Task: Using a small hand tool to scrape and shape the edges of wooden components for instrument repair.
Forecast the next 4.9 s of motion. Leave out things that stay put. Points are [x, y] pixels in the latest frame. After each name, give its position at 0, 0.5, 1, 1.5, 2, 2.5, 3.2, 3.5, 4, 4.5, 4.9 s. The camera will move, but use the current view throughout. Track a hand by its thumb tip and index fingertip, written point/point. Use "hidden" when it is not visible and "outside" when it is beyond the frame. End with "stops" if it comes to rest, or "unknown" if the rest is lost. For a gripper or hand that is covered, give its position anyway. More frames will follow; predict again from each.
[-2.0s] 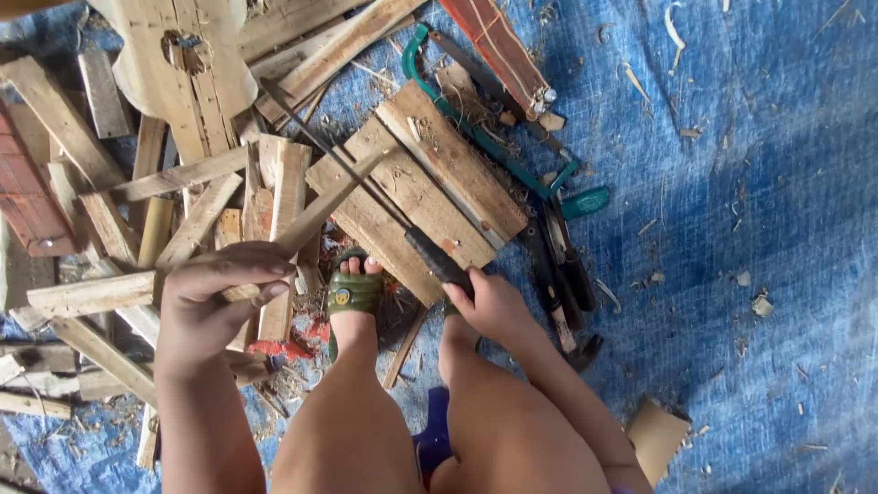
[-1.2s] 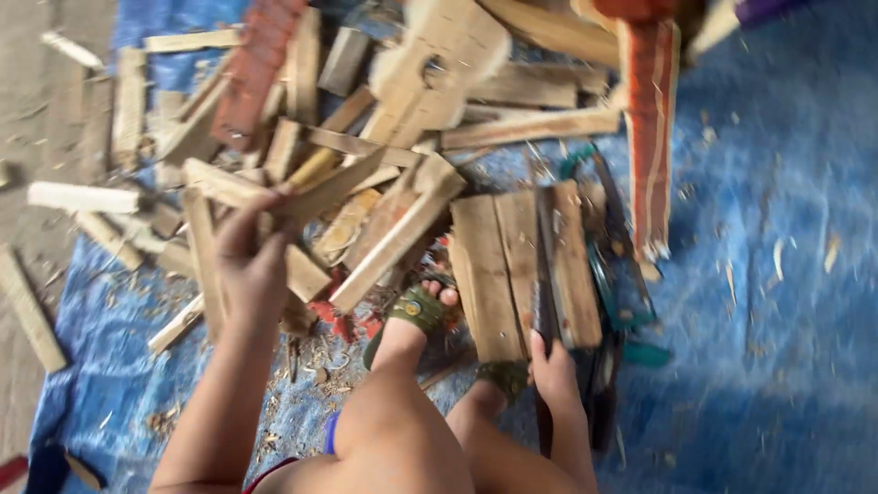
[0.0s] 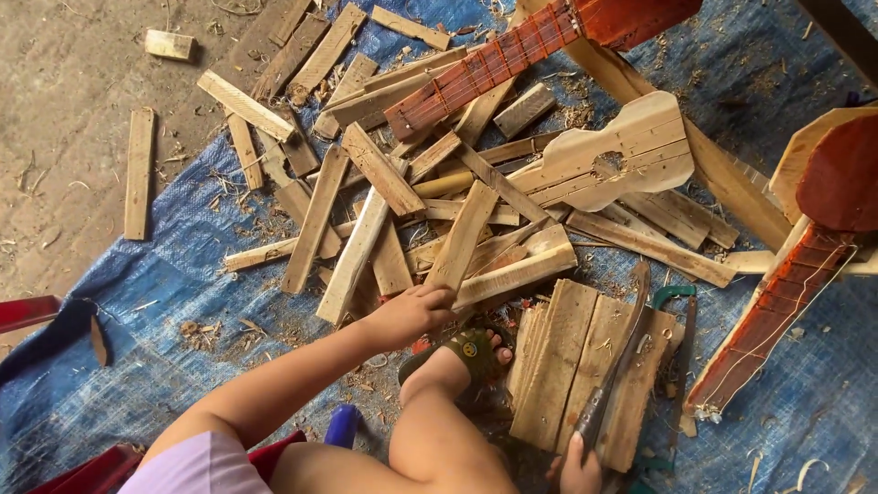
curved billhook knife with dark handle: [604, 388] [600, 385] [600, 387] [598, 388] [595, 375] [604, 379] [597, 378] [597, 377] [615, 409] [591, 401] [594, 405]
small thin brown wood piece: [503, 259] [503, 259] [503, 259] [503, 259] [503, 259] [505, 265] [531, 270] [545, 273] [582, 331] [594, 328] [599, 333]
left hand: [438, 326]/[466, 312] [389, 291]/[383, 251] [357, 249]/[337, 215] [419, 205]/[422, 182] [469, 258]/[485, 239] [488, 277]/[470, 283] [492, 279]/[482, 278] [537, 296]/[537, 272] [563, 331]/[565, 318] [574, 324]/[579, 315] [573, 332]/[581, 324]
right hand: [581, 436]/[566, 452] [577, 434]/[564, 449] [576, 435]/[564, 449] [574, 436]/[558, 453] [572, 423]/[559, 433] [579, 428]/[568, 438] [576, 427]/[563, 439] [577, 427]/[560, 439] [574, 437]/[558, 438] [557, 450]/[543, 465] [565, 450]/[544, 467]

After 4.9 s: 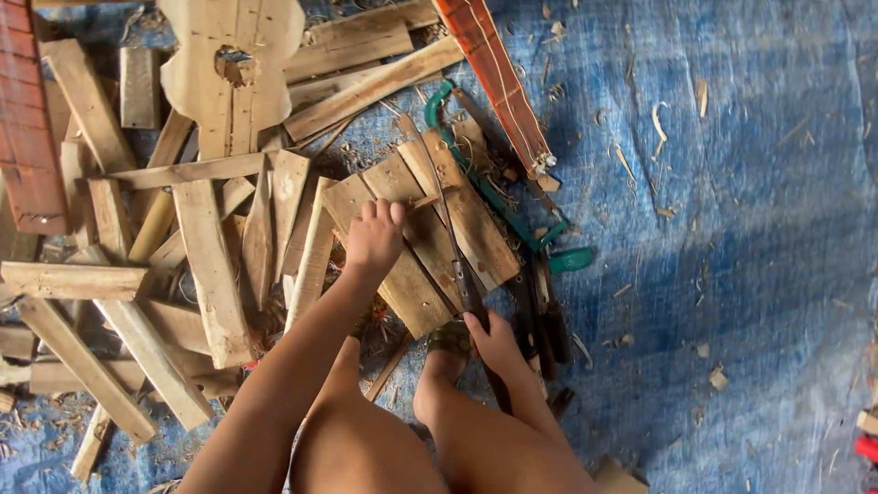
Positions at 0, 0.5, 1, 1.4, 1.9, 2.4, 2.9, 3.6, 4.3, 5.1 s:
curved billhook knife with dark handle: [457, 261] [469, 265] [468, 256] [465, 262] [464, 262] [450, 243] [451, 234] [456, 239] [474, 228] [492, 232]
left hand: [394, 227]/[392, 216] [392, 230]/[392, 219] [392, 228]/[392, 221] [393, 223]/[392, 220] [393, 224]/[392, 220] [383, 217]/[373, 206] [383, 212]/[378, 205] [382, 219]/[378, 213] [385, 214]/[377, 211] [384, 212]/[381, 211]
right hand: [469, 313]/[470, 338] [486, 314]/[491, 332] [480, 313]/[475, 343] [480, 316]/[488, 331] [481, 317]/[480, 334] [465, 298]/[466, 316] [466, 286]/[473, 311] [473, 291]/[477, 319] [474, 295]/[476, 307] [488, 299]/[490, 302]

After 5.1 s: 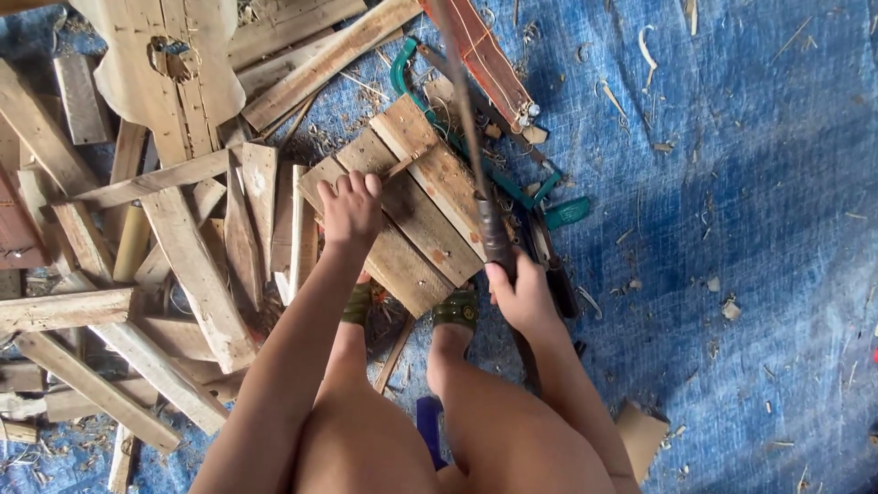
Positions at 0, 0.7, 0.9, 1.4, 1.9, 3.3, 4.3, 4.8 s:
curved billhook knife with dark handle: [483, 196] [450, 199] [474, 197] [448, 215] [454, 214] [464, 200] [440, 208] [450, 209]
right hand: [488, 266]/[491, 269] [466, 261]/[468, 290] [474, 263]/[482, 272] [467, 271]/[468, 285] [477, 266]/[483, 287] [481, 258]/[485, 281] [464, 260]/[467, 280] [471, 265]/[480, 282]

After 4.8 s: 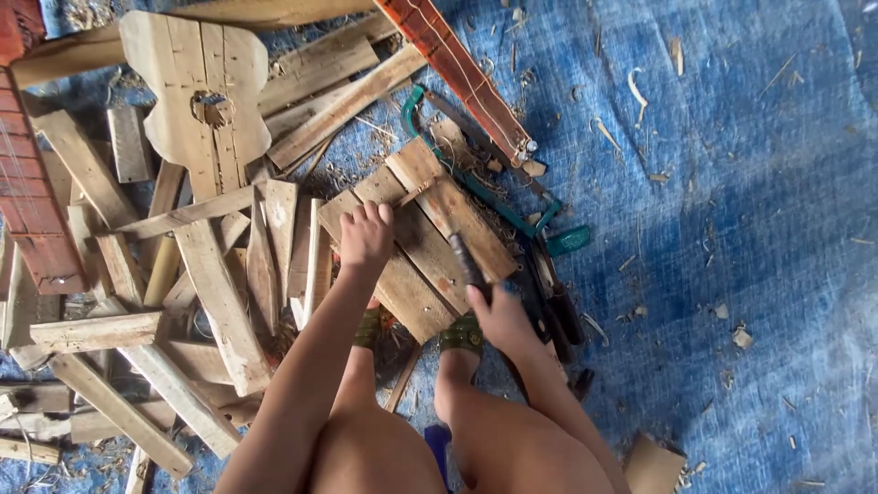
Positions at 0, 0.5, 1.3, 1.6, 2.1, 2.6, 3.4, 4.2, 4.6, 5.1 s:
curved billhook knife with dark handle: [454, 236] [454, 242] [451, 246] [461, 229] [448, 238] [472, 235] [470, 229] [481, 233] [454, 247] [488, 232]
right hand: [474, 289]/[483, 306] [474, 293]/[474, 310] [479, 290]/[468, 326] [483, 287]/[478, 303] [468, 288]/[470, 309] [479, 292]/[483, 296] [483, 287]/[482, 287] [491, 287]/[490, 300] [470, 298]/[476, 309] [500, 290]/[503, 290]

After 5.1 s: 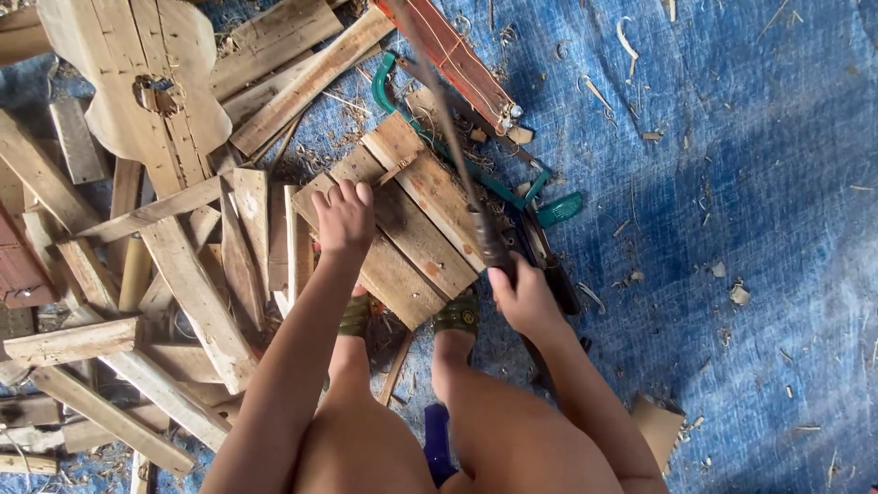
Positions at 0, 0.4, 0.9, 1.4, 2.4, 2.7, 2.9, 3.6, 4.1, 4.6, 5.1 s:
curved billhook knife with dark handle: [477, 210] [450, 232] [471, 209] [445, 226] [458, 215] [449, 227] [443, 226] [445, 223] [444, 226] [463, 203] [446, 224]
left hand: [358, 198]/[359, 198] [359, 198]/[360, 201] [362, 199]/[360, 202] [365, 202]/[363, 201] [362, 197]/[361, 198] [365, 197]/[365, 199] [362, 198]/[360, 200] [364, 197]/[360, 199] [361, 197]/[358, 197] [358, 204]/[374, 163] [362, 201]/[361, 190]
right hand: [493, 270]/[497, 269] [474, 282]/[475, 304] [486, 276]/[486, 277] [468, 275]/[470, 302] [478, 273]/[492, 269] [470, 273]/[483, 296] [475, 266]/[466, 304] [470, 272]/[478, 297] [466, 277]/[464, 287] [479, 263]/[483, 276] [463, 266]/[465, 280]

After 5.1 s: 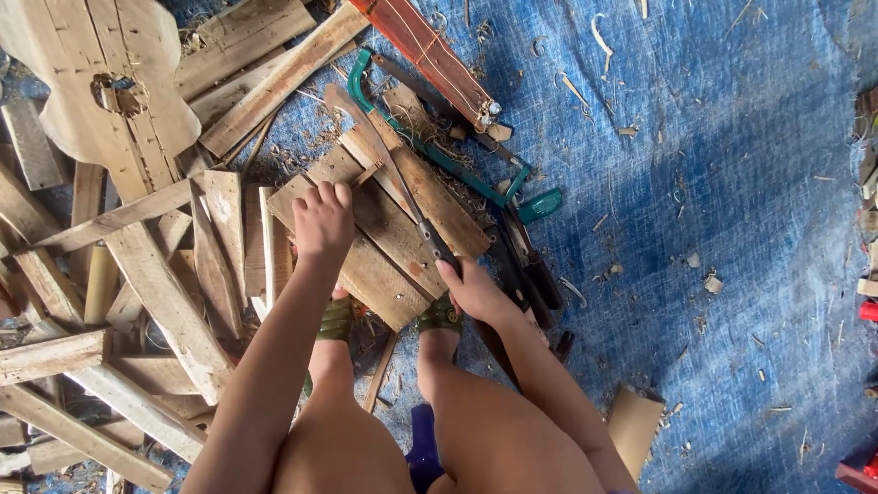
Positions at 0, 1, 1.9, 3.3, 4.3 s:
curved billhook knife with dark handle: [424, 222] [421, 224] [428, 220] [427, 207] [443, 202]
right hand: [442, 264]/[446, 278] [441, 262]/[451, 280] [446, 261]/[452, 287] [447, 264]/[464, 271] [445, 265]/[467, 250]

